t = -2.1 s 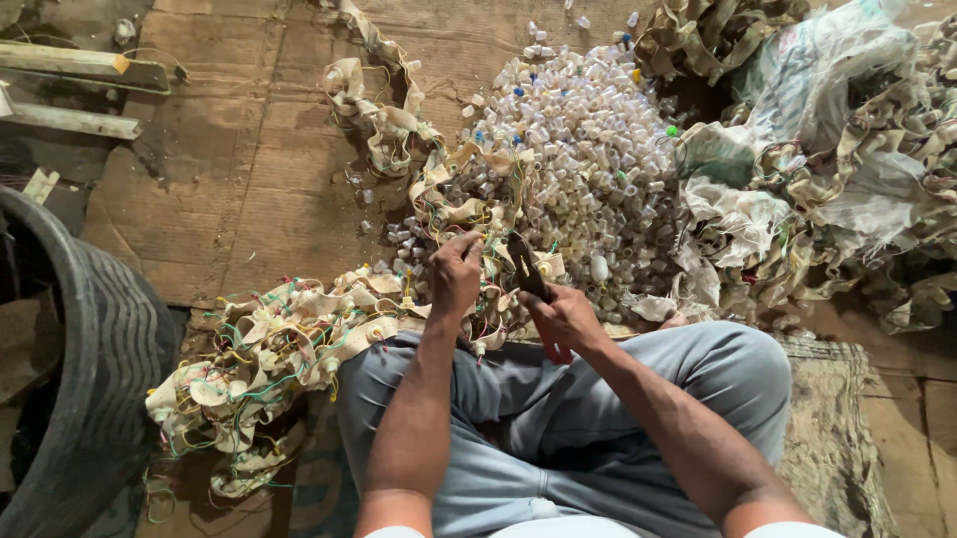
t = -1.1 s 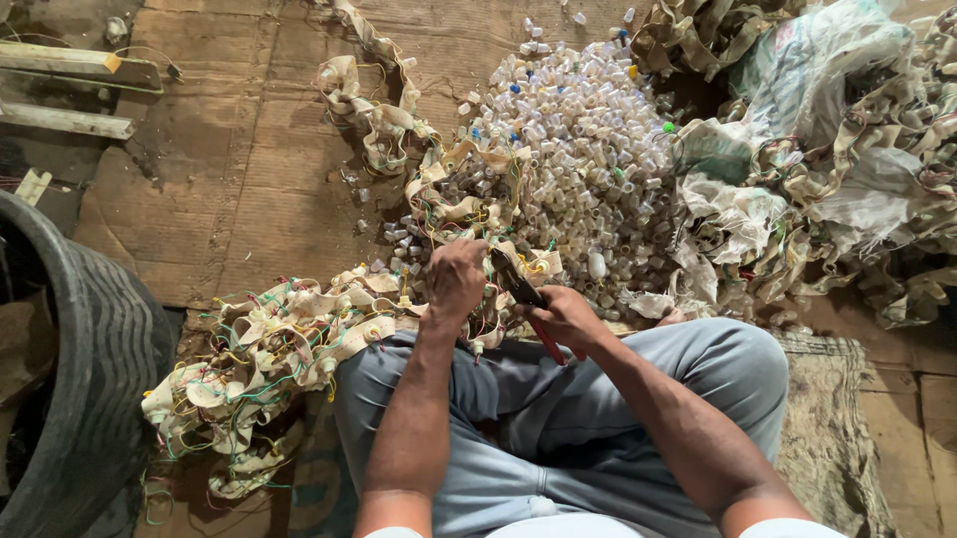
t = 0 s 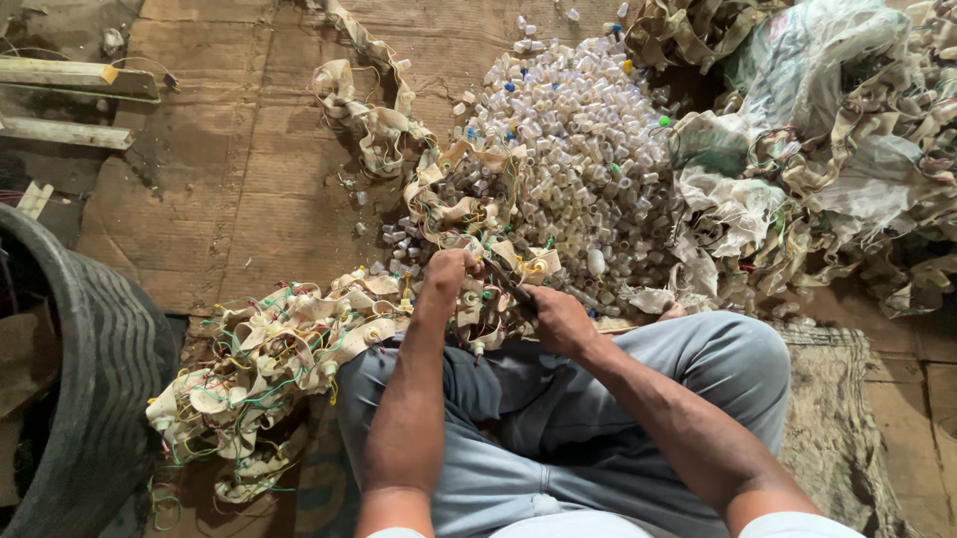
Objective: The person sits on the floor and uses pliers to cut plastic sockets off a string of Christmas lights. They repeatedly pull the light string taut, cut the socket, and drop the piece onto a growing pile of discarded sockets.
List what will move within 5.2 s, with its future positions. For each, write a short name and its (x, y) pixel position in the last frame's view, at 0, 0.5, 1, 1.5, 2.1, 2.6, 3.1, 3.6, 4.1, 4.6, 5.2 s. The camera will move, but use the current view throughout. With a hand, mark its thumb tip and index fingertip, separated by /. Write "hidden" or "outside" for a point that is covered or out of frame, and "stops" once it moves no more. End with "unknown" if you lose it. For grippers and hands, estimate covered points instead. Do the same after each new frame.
red-handled pliers: (522, 294) (518, 296) (545, 275) (543, 273) (557, 264) (556, 261) (576, 262) (579, 299) (578, 310) (556, 322) (551, 319)
Christmas light string on cloth strip: (478, 263) (477, 263) (471, 259) (466, 261) (457, 263) (492, 267) (501, 282) (514, 293) (520, 289) (516, 285) (510, 283)
left hand: (469, 262)/(478, 265) (471, 260)/(478, 264) (458, 241)/(467, 256) (442, 237)/(447, 242) (438, 246)/(444, 238) (522, 294)/(512, 263) (507, 296)/(509, 273) (510, 285)/(507, 278) stops
right hand: (516, 307)/(518, 297) (497, 311)/(514, 319) (530, 278)/(543, 294) (528, 269)/(526, 284) (543, 282)/(536, 245) (534, 280)/(535, 253) (554, 278)/(553, 248) (568, 285)/(558, 291) (564, 313)/(565, 324) (555, 337)/(558, 343) (552, 333)/(549, 336)

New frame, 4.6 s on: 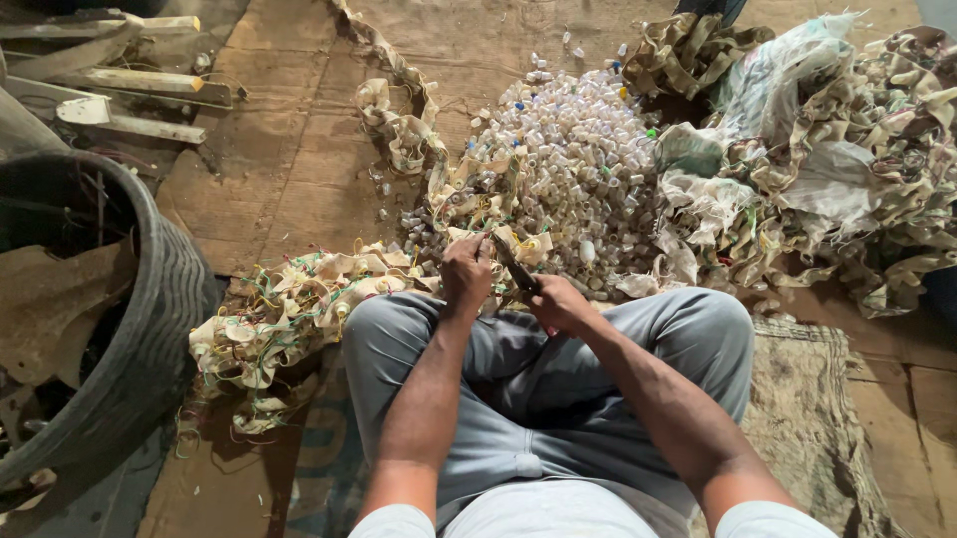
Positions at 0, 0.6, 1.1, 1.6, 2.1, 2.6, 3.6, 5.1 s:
red-handled pliers: (526, 282) (521, 279) (532, 252) (515, 229) (510, 217) (525, 212) (523, 239) (498, 260)
Christmas light string on cloth strip: (490, 244) (486, 244) (460, 245) (451, 229) (458, 222) (471, 223) (462, 222) (455, 215)
left hand: (486, 241)/(484, 234) (483, 242)/(484, 237) (432, 223)/(441, 223) (407, 213)/(412, 222) (438, 212)/(426, 204) (476, 236)/(484, 226) (461, 218)/(455, 214) (460, 217)/(457, 213)
right hand: (524, 295)/(528, 302) (521, 291)/(519, 294) (524, 258)/(533, 278) (508, 229)/(499, 233) (491, 229)/(498, 221) (508, 221)/(512, 213) (522, 251)/(507, 242) (492, 276)/(504, 287)

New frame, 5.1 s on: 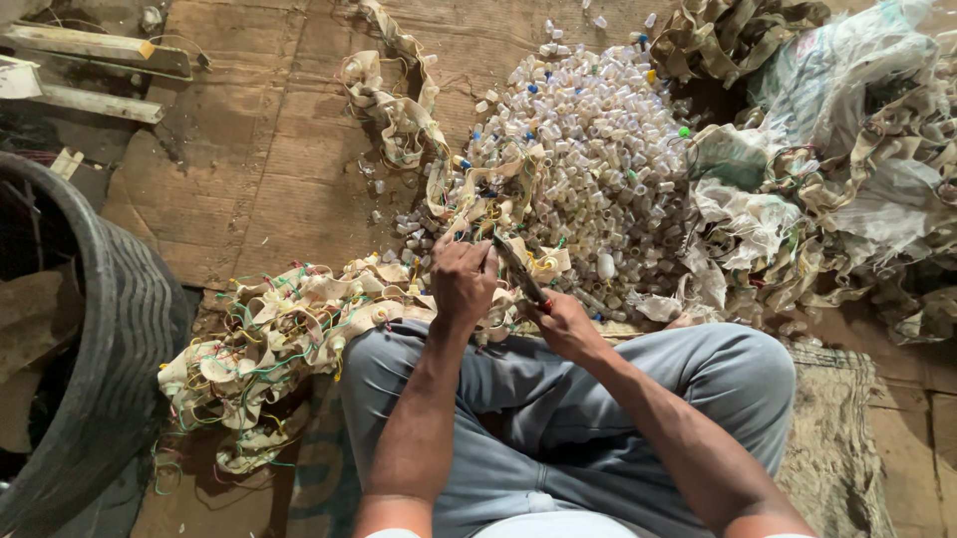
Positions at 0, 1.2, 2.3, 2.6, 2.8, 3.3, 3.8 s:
red-handled pliers: (529, 287) (515, 309) (550, 231) (552, 229) (550, 231) (549, 239) (541, 230)
Christmas light string on cloth strip: (487, 247) (485, 252) (475, 259) (487, 258) (490, 269) (489, 268) (497, 248)
left hand: (493, 249)/(490, 244) (471, 224)/(465, 246) (454, 275)/(444, 247) (463, 281)/(462, 262) (470, 279)/(476, 272) (479, 271)/(484, 264) (513, 273)/(506, 260)
right hand: (523, 307)/(535, 316) (507, 323)/(523, 343) (540, 254)/(533, 244) (528, 254)/(536, 250) (527, 255)/(536, 248) (525, 263)/(535, 244) (530, 262)/(538, 238)

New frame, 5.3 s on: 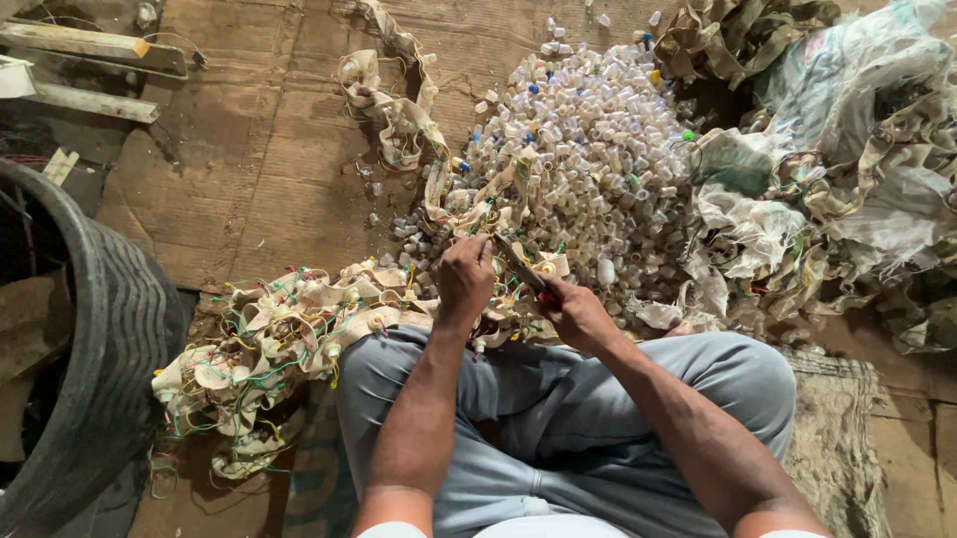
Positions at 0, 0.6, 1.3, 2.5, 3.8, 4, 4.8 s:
red-handled pliers: (535, 282) (535, 286) (538, 289) (550, 264) (558, 251) (554, 246) (586, 232)
Christmas light string on cloth strip: (487, 244) (485, 244) (488, 246) (468, 252) (505, 243) stops
left hand: (487, 243)/(485, 236) (477, 237)/(477, 236) (480, 259)/(487, 251) (439, 226)/(442, 232) (515, 266)/(505, 228) (531, 265)/(507, 226) (519, 261)/(503, 221)
right hand: (542, 310)/(528, 279) (551, 315)/(531, 277) (552, 315)/(532, 277) (543, 270)/(543, 287) (540, 260)/(548, 255) (536, 262)/(544, 250) (561, 250)/(570, 239)

